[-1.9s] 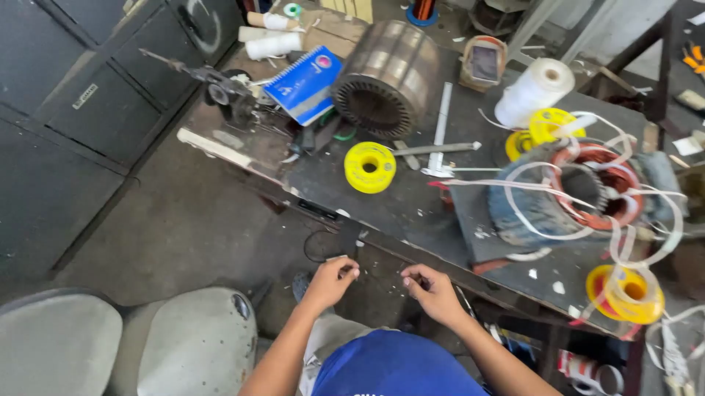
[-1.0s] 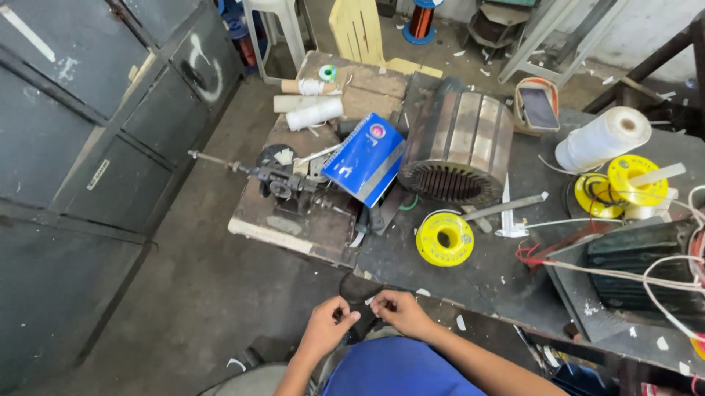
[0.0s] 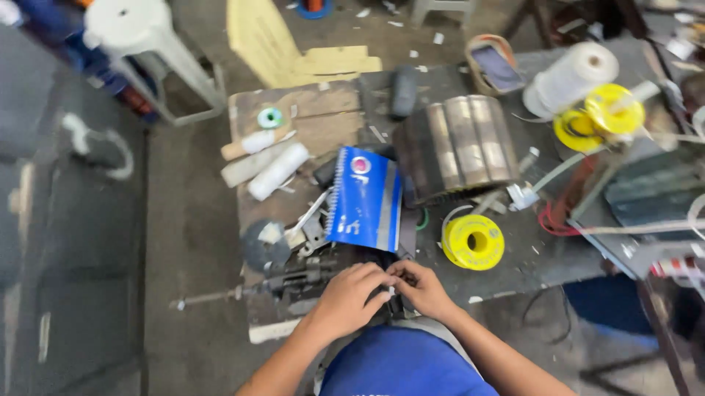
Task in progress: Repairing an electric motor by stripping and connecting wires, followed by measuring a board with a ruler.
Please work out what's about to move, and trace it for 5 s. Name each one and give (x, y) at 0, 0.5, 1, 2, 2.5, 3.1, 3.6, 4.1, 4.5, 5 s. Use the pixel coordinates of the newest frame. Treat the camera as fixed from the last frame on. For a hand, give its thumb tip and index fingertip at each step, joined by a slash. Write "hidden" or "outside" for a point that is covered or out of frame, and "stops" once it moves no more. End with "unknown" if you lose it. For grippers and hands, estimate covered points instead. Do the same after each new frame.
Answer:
long white insulation sleeve: (556, 174) (556, 174) (556, 174) (577, 174) (589, 180) outside outside outside outside outside
left hand: (388, 295)/(394, 282) (457, 300)/(454, 300) (602, 308)/(599, 306) (539, 199)/(536, 187) (536, 200)/(533, 196) (604, 209)/(603, 200) (679, 189)/(686, 177) outside outside outside
right hand: (392, 277)/(388, 275) (459, 299)/(455, 297) (603, 355)/(599, 353) (633, 300)/(627, 299) (618, 267)/(616, 232) outside outside outside outside outside

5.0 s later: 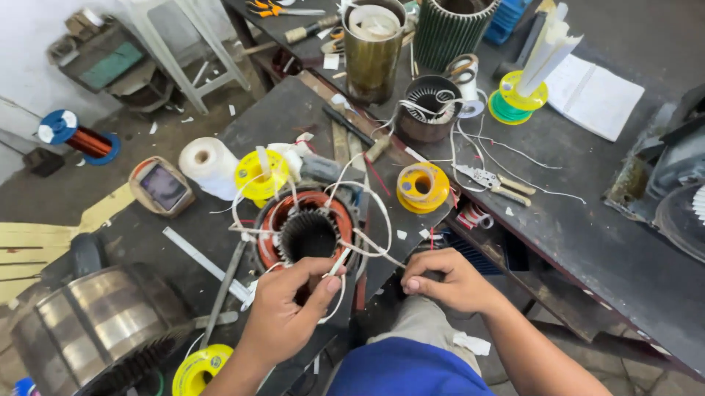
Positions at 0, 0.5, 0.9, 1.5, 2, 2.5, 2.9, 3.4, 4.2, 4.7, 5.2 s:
long white insulation sleeve: (331, 275) (337, 164) (321, 49) (308, 69) (316, 54) (324, 46) (322, 0) outside (362, 40) (312, 252) (277, 374)
orange and black scissors: hidden hidden (362, 26) (362, 26) (360, 26) (360, 12) outside outside (378, 9) (386, 215) (370, 344)
left hand: (334, 279)/(342, 273) (346, 109)/(353, 117) (328, 51)/(320, 63) (349, 45)/(342, 40) (373, 49)/(355, 32) (368, 28)/(357, 28) outside outside (393, 22)/(375, 36) (313, 256)/(314, 247) (296, 354)/(298, 337)
right hand: (406, 283)/(406, 292) (489, 105)/(484, 112) (468, 111)/(466, 118) (444, 96)/(441, 102) (426, 86)/(423, 90) outside outside outside (395, 41)/(377, 31) (410, 283)/(373, 225) outside/(357, 350)

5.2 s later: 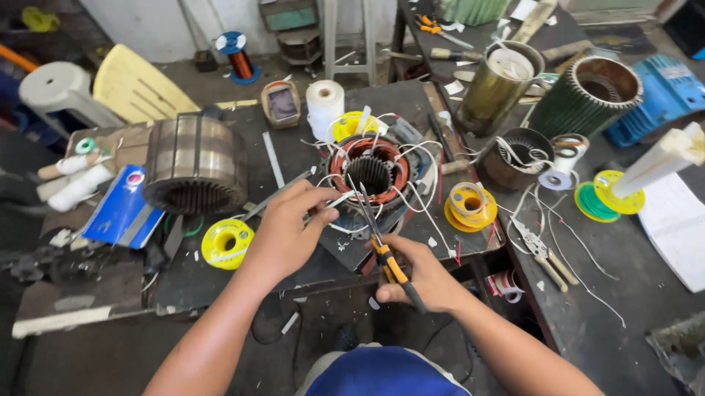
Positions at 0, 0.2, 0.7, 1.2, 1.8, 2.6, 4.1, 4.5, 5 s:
long white insulation sleeve: (314, 212) (265, 251) (199, 291) (215, 284) (235, 278) (207, 273) (176, 252) stops
orange and black scissors: (380, 244) (347, 256) (269, 284) (275, 284) (285, 284) (301, 277) (293, 260) stops
short white sleeve piece: hidden hidden hidden hidden hidden (265, 242) (372, 219) (375, 192) (371, 192)
bunch of white motor leads with red tips: hidden hidden hidden hidden hidden hidden (309, 199) (346, 193) (342, 187)
left hand: (332, 210)/(341, 199) (317, 234)/(313, 226) (249, 263)/(255, 255) (259, 267)/(242, 253) (258, 266)/(278, 249) (263, 249)/(272, 237) (362, 218)/(368, 218) (348, 195)/(354, 188) (350, 193)/(353, 188)
right hand: (372, 298)/(366, 249) (341, 301)/(343, 260) (256, 323)/(272, 291) (265, 319)/(279, 293) (277, 318)/(284, 292) (301, 303)/(314, 279) (366, 221)/(368, 215) (375, 192)/(386, 183) (375, 195)/(384, 187)

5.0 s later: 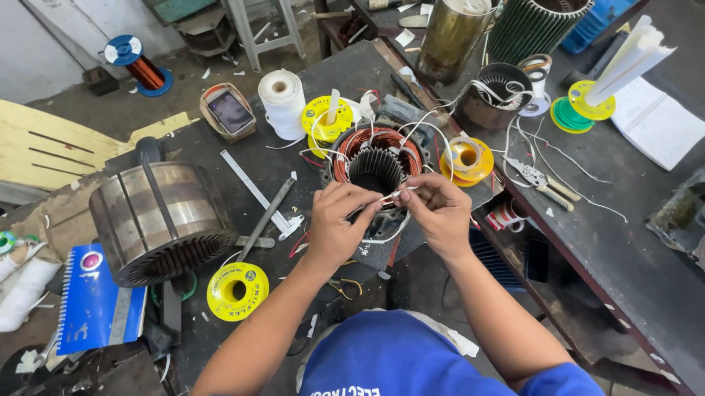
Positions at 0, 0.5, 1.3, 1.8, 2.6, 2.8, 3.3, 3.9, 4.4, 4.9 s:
short white sleeve piece: (401, 192) (391, 191) (384, 196) (378, 206) (377, 205) (376, 204) (376, 204) (383, 200) (382, 203) (377, 203)
bunch of white motor leads with red tips: (374, 201) (369, 200) (363, 204) (360, 211) (360, 210) (357, 210) (357, 209) (363, 205) (368, 206) (362, 207)
left hand: (380, 203)/(383, 197) (379, 199)/(382, 195) (381, 204)/(380, 194) (370, 206)/(374, 205) stops
right hand: (403, 193)/(409, 181) (399, 189)/(403, 177) (390, 194)/(397, 171) (438, 167)/(419, 174) (427, 174)/(416, 191) (434, 170)/(420, 183) (425, 169)/(413, 185) (398, 190)/(393, 166) (388, 202)/(383, 196) (429, 166)/(423, 191)

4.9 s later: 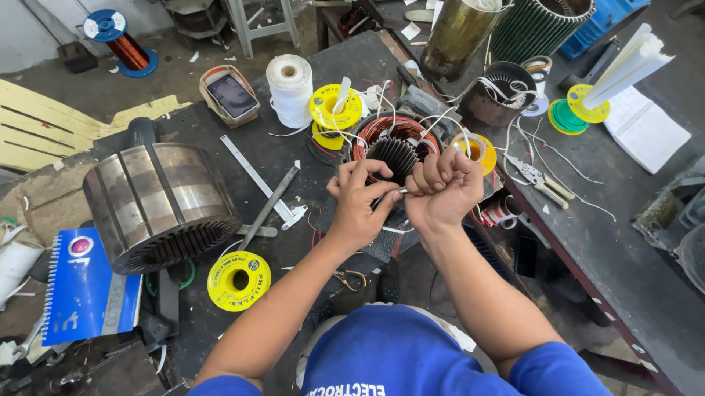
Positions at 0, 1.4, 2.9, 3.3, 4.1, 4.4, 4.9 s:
left hand: (398, 191)/(395, 196) (393, 191)/(396, 195) (393, 192)/(399, 192) (397, 192)/(399, 192) (399, 187)/(396, 193) (381, 196)/(387, 184) (402, 217)/(392, 199)
right hand: (459, 155)/(450, 180) (447, 174)/(439, 194) (405, 192)/(408, 193) (406, 183)/(407, 181) (415, 191)/(416, 185) (438, 180)/(435, 175) (456, 191)/(453, 183)

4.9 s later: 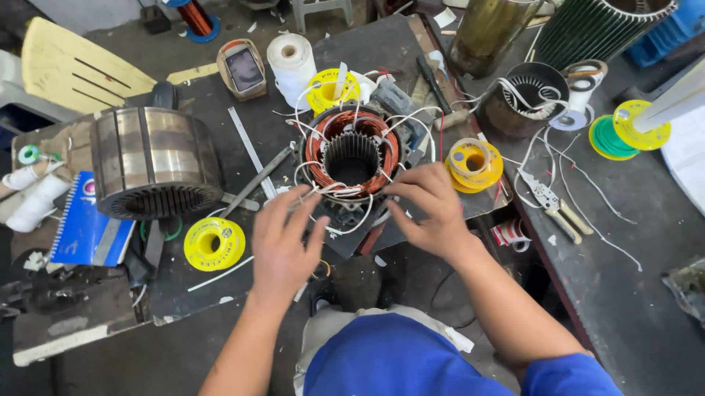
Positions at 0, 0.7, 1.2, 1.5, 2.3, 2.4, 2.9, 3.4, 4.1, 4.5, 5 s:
bunch of white motor leads with red tips: (319, 191) (295, 217) (271, 221) (280, 220) (318, 207) (304, 221) stops
single white motor lead with red tip: (424, 148) (424, 148) (424, 148) (424, 148) (424, 148) (424, 148) (411, 203) (404, 187) (432, 219) (430, 242) (417, 242)
left hand: (327, 217)/(318, 196) (265, 199)/(274, 187) (231, 225)/(258, 222) (238, 238)/(253, 224) (328, 233)/(323, 228) (328, 237)/(322, 226) (295, 95)/(296, 88) (319, 71)/(322, 70) (319, 268)/(330, 259) (405, 286)/(411, 277) (431, 270)/(433, 270)
right hand: (386, 200)/(383, 191) (338, 239)/(334, 228) (324, 233)/(330, 232) (328, 230)/(330, 231) (345, 232)/(342, 233) (348, 238)/(343, 239) (455, 184)/(445, 175) (455, 224)/(452, 214) (443, 261)/(442, 253) (442, 276)/(443, 271) (436, 302)/(435, 295)

